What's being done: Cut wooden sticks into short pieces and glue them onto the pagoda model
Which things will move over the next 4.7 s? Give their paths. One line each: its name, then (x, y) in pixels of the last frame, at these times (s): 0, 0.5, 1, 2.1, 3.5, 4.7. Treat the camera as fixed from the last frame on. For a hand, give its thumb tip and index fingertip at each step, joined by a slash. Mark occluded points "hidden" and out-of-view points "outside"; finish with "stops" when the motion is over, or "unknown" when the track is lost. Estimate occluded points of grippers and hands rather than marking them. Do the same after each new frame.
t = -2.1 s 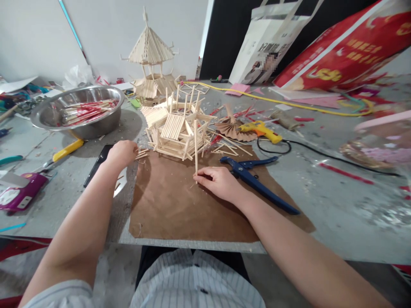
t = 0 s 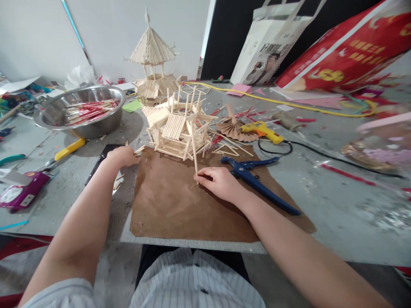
left hand: (143, 160)/(132, 161) (139, 160)/(128, 158) (137, 158)/(130, 155) (139, 158)/(136, 159) (145, 159)/(136, 163) (131, 157)/(138, 156)

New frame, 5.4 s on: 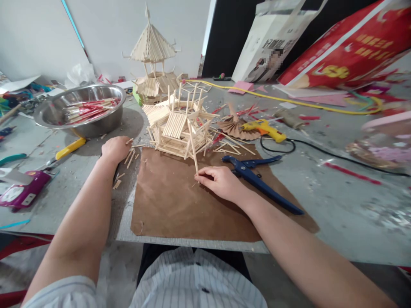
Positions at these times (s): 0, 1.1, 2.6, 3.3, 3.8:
long wooden stick: (193, 151) (191, 154) (189, 155) (184, 164) (184, 163)
small pile of cut wooden sticks: (131, 154) (133, 157) (128, 158) (130, 181) (137, 156)
left hand: (132, 144)/(131, 143) (131, 152)/(127, 152) (132, 159)/(127, 162) (124, 183)/(121, 186) (133, 157)/(131, 158)

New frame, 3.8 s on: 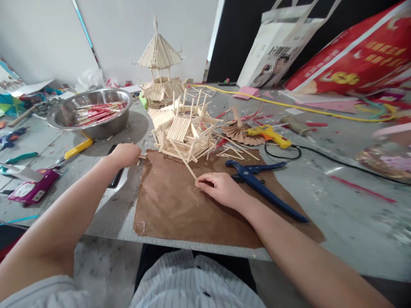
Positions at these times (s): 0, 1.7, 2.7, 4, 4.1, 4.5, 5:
long wooden stick: (187, 166) (183, 167) (182, 167) (215, 142) (210, 146) (203, 152) (209, 152)
short wooden stick piece: hidden hidden (132, 146) (201, 169) (197, 174) (199, 176) (201, 176)
left hand: (138, 158)/(136, 160) (137, 167)/(137, 166) (139, 156)/(139, 157) (202, 171)/(201, 173) (202, 172)/(200, 173) (203, 177)/(200, 176) (203, 179)/(204, 177)
right hand: (198, 184)/(195, 186) (197, 184)/(194, 186) (197, 184)/(194, 186) (203, 175)/(197, 173) (202, 176)/(197, 175) (202, 179)/(199, 180) (200, 180)/(200, 183)

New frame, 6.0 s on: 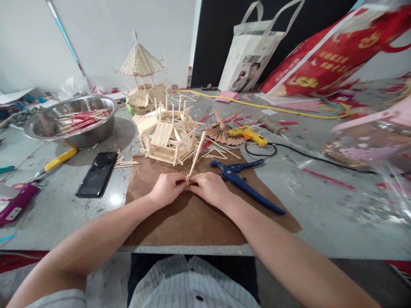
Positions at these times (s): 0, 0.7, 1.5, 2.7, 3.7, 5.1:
long wooden stick: (196, 157) (191, 154) (196, 158) (194, 167) (193, 178) (192, 180)
blue cutting pliers: (241, 180) (241, 180) (235, 171) (241, 189) (221, 206) (216, 206)
short wooden stick piece: (187, 180) (186, 180) (187, 181) (182, 191) (180, 196) (180, 195)
left hand: (187, 184)/(191, 183) (186, 185)/(188, 188) (187, 185)/(189, 187) (189, 194)/(188, 197) (184, 198)/(182, 202) (184, 196)/(182, 201)
right hand: (186, 185)/(187, 187) (201, 171)/(199, 173) (244, 184)/(244, 178) (232, 195)/(230, 194) (216, 213)/(216, 215) (193, 184)/(214, 211)

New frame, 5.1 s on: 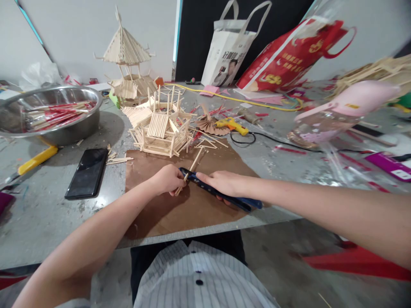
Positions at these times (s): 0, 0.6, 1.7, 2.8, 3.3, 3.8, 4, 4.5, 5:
long wooden stick: (191, 169) (191, 169) hidden hidden hidden (187, 158) (188, 159) (199, 166) (203, 164)
blue cutting pliers: (218, 190) (219, 190) (227, 189) (244, 159) stops
short wooden stick piece: (180, 186) (180, 185) (181, 184) (181, 169) (181, 169) (185, 174) (184, 174) (187, 178) (130, 154)
left hand: (184, 186)/(182, 191) (184, 185)/(182, 190) (188, 185)/(185, 189) (184, 169)/(184, 171) (188, 168)/(185, 170) (191, 173)/(188, 175) (191, 173)/(188, 175) (185, 183)/(182, 190) (125, 158)/(125, 158)
right hand: (193, 173)/(212, 196) (195, 173)/(208, 190) (202, 170)/(211, 192) (194, 151)/(192, 152) (199, 159)/(199, 162) (192, 181)/(187, 182) (190, 186)/(184, 184) (206, 153)/(203, 159) (205, 153)/(205, 157)

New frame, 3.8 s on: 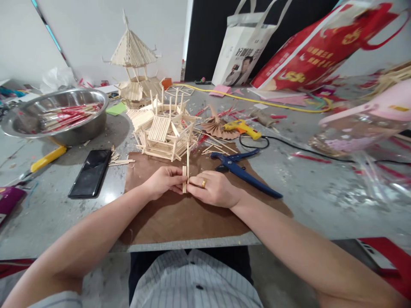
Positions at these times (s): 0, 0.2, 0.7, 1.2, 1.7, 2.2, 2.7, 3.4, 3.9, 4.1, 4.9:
long wooden stick: (188, 163) (188, 164) (200, 173) (205, 171) (205, 172) (201, 171) (198, 172) (197, 173) (198, 170) (192, 170) (196, 172)
blue cutting pliers: (242, 170) (242, 170) (242, 170) (242, 170) (242, 170) (242, 170) (242, 170) (242, 170) (242, 170) (242, 170) (253, 158)
short wooden stick piece: (184, 180) (184, 180) (186, 184) (131, 156) hidden hidden hidden hidden hidden hidden hidden
short wooden stick piece: hidden hidden hidden hidden (128, 160) (173, 165) (189, 182) stops
left hand: (191, 179)/(188, 181) (191, 179)/(188, 181) (183, 189)/(180, 197) (126, 160)/(128, 160) (123, 162)/(123, 161) (171, 172)/(168, 176) (192, 183)/(193, 187) (194, 186)/(196, 184) (194, 185)/(193, 187) (193, 182)/(193, 184) (194, 187)/(195, 190)
right hand: (191, 188)/(187, 188) (190, 192)/(184, 190) (208, 159)/(205, 165) (208, 159)/(207, 163) (208, 159)/(207, 165) (205, 159)/(205, 164) (200, 167)/(200, 170) (196, 176)/(193, 175) (197, 173)/(195, 171) (215, 162)/(215, 154) (257, 170)/(256, 162)

